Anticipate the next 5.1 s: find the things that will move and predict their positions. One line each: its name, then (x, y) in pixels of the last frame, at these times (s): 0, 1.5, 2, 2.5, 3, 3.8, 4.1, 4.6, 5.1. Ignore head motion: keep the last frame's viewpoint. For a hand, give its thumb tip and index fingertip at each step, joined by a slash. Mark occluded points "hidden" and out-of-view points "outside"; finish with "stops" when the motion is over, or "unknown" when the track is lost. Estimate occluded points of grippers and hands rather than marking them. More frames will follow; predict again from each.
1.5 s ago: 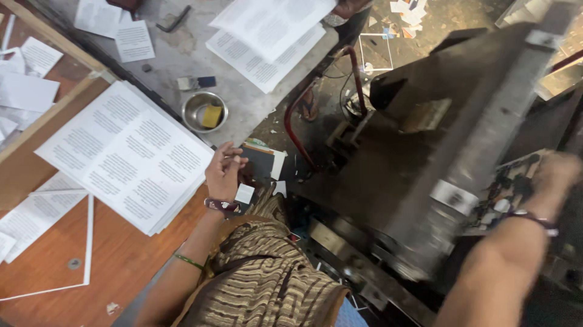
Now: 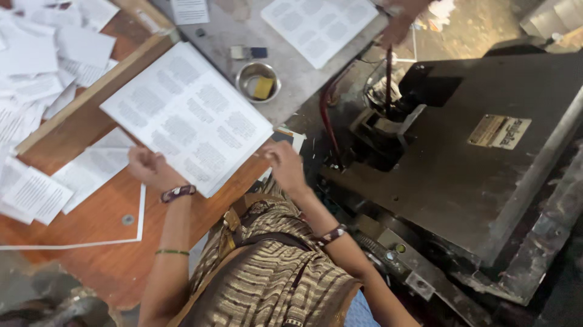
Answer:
printed paper sheet: hidden (248, 105) (195, 122) (185, 124) (185, 124) (185, 124) hidden hidden hidden
printed paper sheet: (319, 23) (319, 23) hidden hidden hidden (209, 111) (194, 119) (190, 124) (190, 124)
left hand: (159, 155)/(138, 144) (222, 128)/(203, 118) (179, 147)/(165, 135) (175, 151)/(136, 147) (205, 149)/(191, 140) (191, 133)/(175, 119) (171, 133)/(147, 123) (197, 142)/(179, 127) (322, 166)/(325, 153)
right hand: (269, 156)/(269, 149) (265, 162)/(266, 137) (237, 170)/(235, 151) (381, 139)/(377, 139) (525, 156)/(525, 158) (248, 160)/(244, 136) (233, 164)/(229, 140) (320, 129)/(319, 123) outside/(578, 152)

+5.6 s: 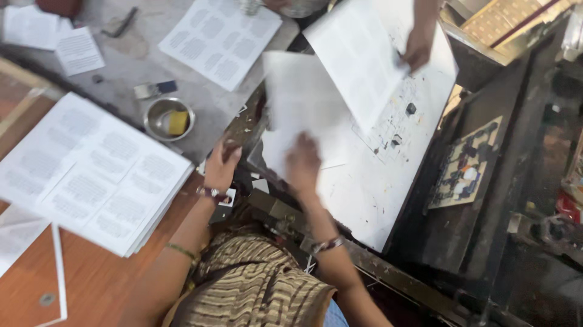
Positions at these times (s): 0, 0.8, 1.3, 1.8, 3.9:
printed paper sheet: (305, 109) (98, 167) (93, 170) (93, 170) hidden
left hand: (233, 153)/(227, 138) (78, 195)/(44, 191) (74, 194)/(34, 191) (77, 198)/(20, 200) (241, 165)/(239, 151)
right hand: (291, 153)/(302, 133) (160, 214)/(150, 189) (288, 130)/(284, 124) unknown

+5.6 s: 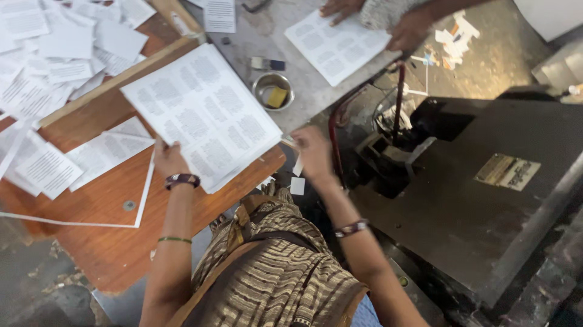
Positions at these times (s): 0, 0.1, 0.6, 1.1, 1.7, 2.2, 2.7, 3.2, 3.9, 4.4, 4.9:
printed paper sheet: hidden hidden hidden (387, 127) (203, 114) (204, 118) (204, 118) (204, 118) hidden hidden hidden
printed paper sheet: (337, 44) (337, 44) (337, 44) (337, 44) hidden hidden hidden (392, 149) (206, 115) (202, 117) (202, 117)
left hand: (176, 140)/(168, 131) (172, 141)/(163, 133) (281, 143)/(281, 129) (320, 138)/(315, 119) (185, 137)/(169, 127) (183, 141)/(170, 128) (243, 139)/(240, 127) (323, 138)/(317, 123) (189, 130)/(176, 118) (183, 133)/(149, 126) (236, 131)/(232, 122)
right hand: (301, 144)/(299, 137) (343, 139)/(340, 134) unknown

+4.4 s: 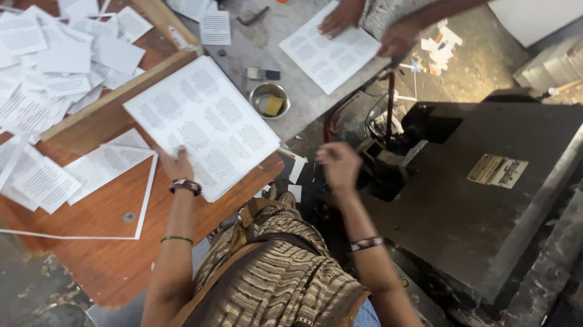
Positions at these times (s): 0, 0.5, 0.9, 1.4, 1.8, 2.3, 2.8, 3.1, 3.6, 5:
printed paper sheet: hidden hidden (431, 161) (242, 128) (206, 124) (191, 127) (191, 127) (191, 127) (191, 127) hidden
printed paper sheet: (330, 47) (330, 47) (330, 47) (330, 47) hidden hidden hidden (441, 156) (268, 118) (193, 128)
left hand: (181, 143)/(147, 137) (234, 140)/(230, 131) (308, 155)/(309, 143) (211, 138)/(191, 126) (182, 141)/(162, 128) (184, 157)/(153, 150) (204, 156)/(175, 139) (291, 163)/(289, 148) (238, 130)/(219, 120) (303, 150)/(303, 139)
right hand: (325, 151)/(323, 147) (576, 177)/(574, 178) (431, 167)/(441, 160) (264, 168)/(266, 144) (235, 169)/(235, 145) (334, 147)/(334, 144) (553, 182)/(553, 188) (435, 162)/(447, 157) (274, 165)/(276, 142) (567, 180)/(566, 180)

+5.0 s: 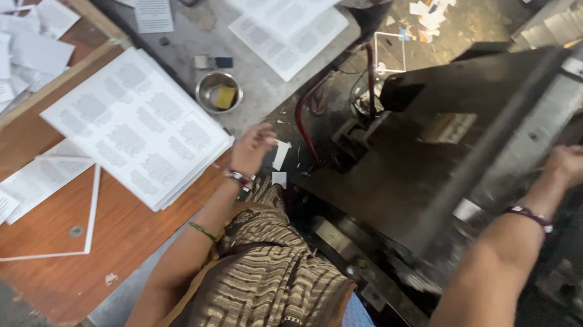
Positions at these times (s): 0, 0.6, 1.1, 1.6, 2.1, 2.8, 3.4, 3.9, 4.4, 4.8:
printed paper sheet: hidden (308, 107) (147, 122) (136, 128) (136, 128) (136, 128) hidden hidden hidden hidden
printed paper sheet: (287, 11) (287, 11) hidden hidden hidden (318, 118) (142, 127) (136, 127) stops
printed paper sheet: (287, 47) (287, 47) (287, 47) (287, 47) (287, 47) (287, 47) hidden hidden hidden (402, 139)
left hand: (266, 141)/(266, 129) (267, 133)/(260, 116) (139, 148)/(128, 136) (133, 161)/(106, 153) (160, 154)/(119, 142) (274, 134)/(265, 115) (128, 144)/(117, 134) (135, 147)/(91, 142) (165, 137)/(140, 124) (265, 150)/(264, 134)
right hand: (553, 155)/(552, 155) (288, 163)/(300, 145) (198, 179)/(196, 154) (217, 167)/(211, 149) (569, 127)/(552, 131) (298, 159)/(310, 140) (190, 176)/(187, 151) (241, 152)/(239, 143) (557, 157)/(559, 155) (402, 141)/(418, 135)

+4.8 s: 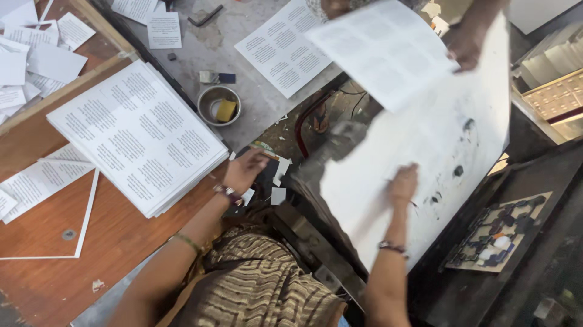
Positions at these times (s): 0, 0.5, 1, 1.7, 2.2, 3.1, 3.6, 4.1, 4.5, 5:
printed paper sheet: (401, 159) (180, 123) (146, 135) (138, 135) (138, 135) hidden hidden hidden hidden hidden
printed paper sheet: (383, 53) (383, 53) hidden hidden (401, 161) (145, 132) (138, 137) (138, 137) (138, 137) hidden
printed paper sheet: (284, 48) (284, 48) (284, 48) (284, 48) (284, 48) hidden hidden hidden (387, 153) (158, 127)
left hand: (264, 164)/(263, 148) (158, 141)/(139, 129) (123, 156)/(98, 148) (155, 149)/(121, 130) (272, 161)/(273, 144) (121, 150)/(96, 140) (132, 154)/(98, 140) (203, 157)/(195, 140) (265, 162)/(261, 143) (138, 147)/(112, 133)
right hand: (401, 161)/(417, 156) (207, 178)/(212, 152) (197, 188)/(195, 168) (565, 144)/(552, 139) (400, 161)/(415, 154) (184, 186)/(184, 163) (334, 149)/(326, 149) (529, 197)/(527, 197) (378, 164)/(389, 153) (188, 181)/(187, 155)

